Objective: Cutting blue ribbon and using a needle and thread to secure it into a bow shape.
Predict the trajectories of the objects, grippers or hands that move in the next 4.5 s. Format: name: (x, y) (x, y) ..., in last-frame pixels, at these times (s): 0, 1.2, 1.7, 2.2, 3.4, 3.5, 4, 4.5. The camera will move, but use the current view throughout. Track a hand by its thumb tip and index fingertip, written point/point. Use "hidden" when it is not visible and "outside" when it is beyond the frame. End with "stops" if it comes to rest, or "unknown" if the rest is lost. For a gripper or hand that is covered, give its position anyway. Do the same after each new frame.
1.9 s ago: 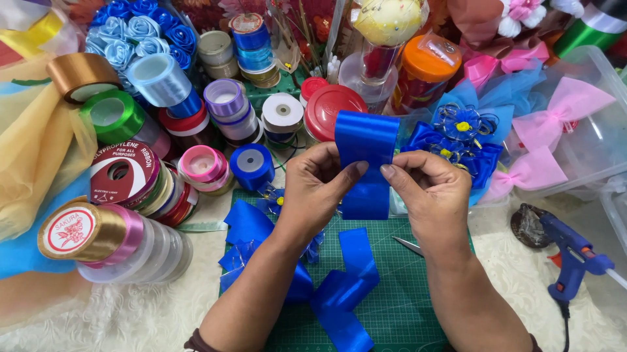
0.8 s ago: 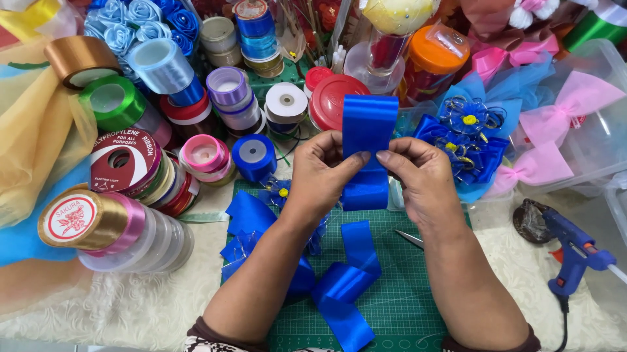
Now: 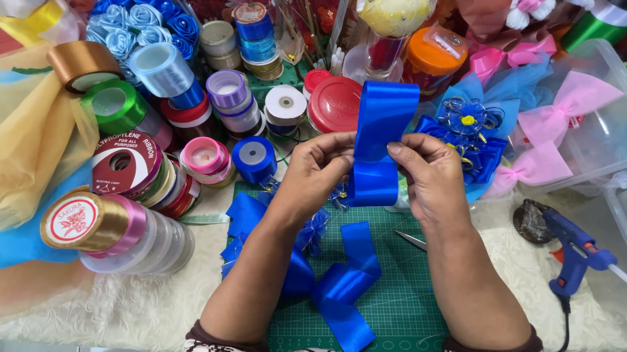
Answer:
left hand: (357, 157)/(371, 131) (362, 160)/(374, 135) (363, 155)/(362, 135) (358, 153)/(356, 140) stops
right hand: (385, 146)/(394, 144) (386, 143)/(395, 141) (376, 151)/(384, 147) (371, 153)/(382, 148) (380, 149)/(391, 141) (382, 146)/(393, 141) stops

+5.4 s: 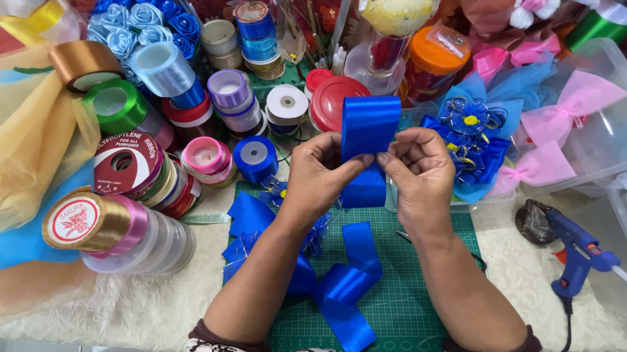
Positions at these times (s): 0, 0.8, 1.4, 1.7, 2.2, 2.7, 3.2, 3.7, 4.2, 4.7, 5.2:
blue satin ribbon loop (bow): (367, 154) (320, 139) (292, 142) (293, 142) (307, 147) (353, 157) (359, 158) (359, 158) (359, 157) (363, 160) (372, 167)
sewing needle with thread: hidden hidden hidden outside (469, 66) (392, 164) (397, 154) (398, 152) (393, 157) (396, 158) (392, 161)
left hand: (377, 156)/(370, 146) (325, 142)/(320, 127) (299, 146)/(291, 120) (300, 146)/(293, 118) (314, 151)/(308, 128) (359, 160)/(352, 150) (365, 160)/(358, 150) (365, 161)/(358, 149) (363, 160)/(354, 150) (365, 162)/(358, 150) (379, 164)/(369, 159)
right hand: (378, 153)/(400, 135) (464, 10)/(459, 0) outside outside (504, 68)/(509, 63) (403, 161)/(401, 160) (410, 156)/(410, 159) (414, 156)/(413, 159) (412, 156)/(413, 160) (414, 156)/(415, 161) (406, 163)/(406, 170)

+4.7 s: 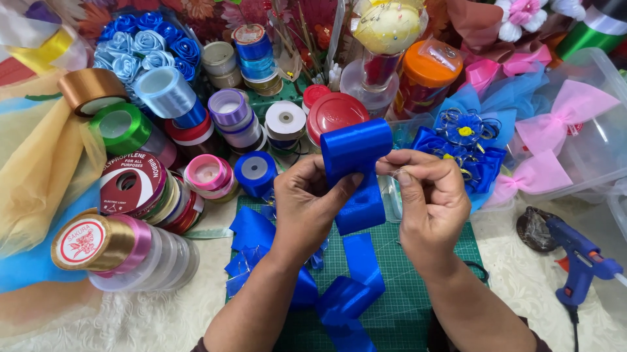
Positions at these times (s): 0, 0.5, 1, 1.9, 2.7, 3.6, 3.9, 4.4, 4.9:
sewing needle with thread: (389, 173) (385, 177) (382, 176) (380, 174) (375, 183) hidden hidden hidden hidden
left hand: (359, 178)/(352, 166) (372, 180)/(363, 175) (358, 173)/(351, 167) (357, 175)/(348, 171) (363, 182)/(358, 176) (360, 182)/(357, 178) (361, 182)/(359, 177) (361, 180)/(360, 176) (362, 177)/(361, 173)
right hand: (406, 171)/(407, 175) (399, 178)/(399, 184) (399, 172)/(400, 178) (422, 160)/(384, 149) (376, 184)/(378, 181) (377, 184)/(378, 184) (376, 182)/(376, 183) (377, 184)/(376, 181) (380, 179)/(372, 176)

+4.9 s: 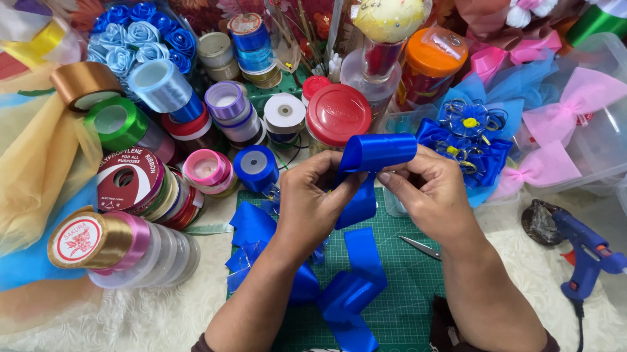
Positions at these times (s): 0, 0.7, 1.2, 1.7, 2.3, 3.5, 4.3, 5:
right hand: (382, 173)/(374, 169) (376, 175)/(380, 186) (375, 189)/(369, 183) (377, 184)/(373, 177) (376, 186)/(369, 173) (376, 189)/(376, 180) (378, 177)/(380, 180) (376, 176)/(375, 175)

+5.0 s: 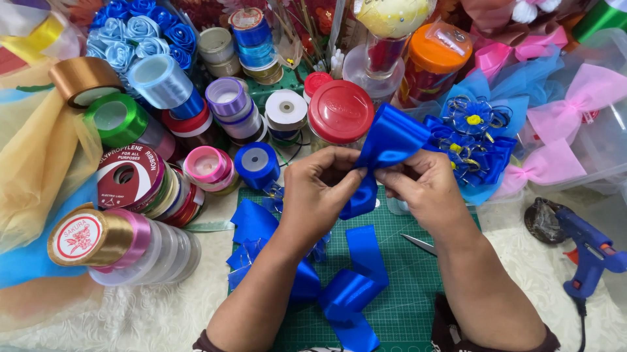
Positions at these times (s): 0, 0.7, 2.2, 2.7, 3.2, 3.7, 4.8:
right hand: (379, 173)/(377, 172) (377, 182)/(375, 172) (377, 175)/(379, 166) (376, 177)/(381, 171) (380, 175)/(386, 169) (378, 175)/(385, 175) (380, 187)/(377, 160)

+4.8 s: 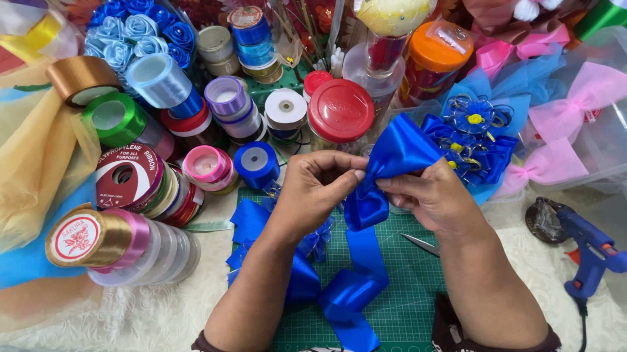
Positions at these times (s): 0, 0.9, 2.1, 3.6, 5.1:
blue satin ribbon loop (bow): (371, 177) (368, 161) (365, 185) (365, 183) (370, 185)
left hand: (360, 176)/(367, 164) (363, 161)/(361, 156) (362, 181)/(358, 181) (364, 209)/(354, 153) (355, 183)/(357, 182)
right hand: (380, 187)/(378, 160) (373, 168)/(381, 159) (369, 188)/(376, 183) stops

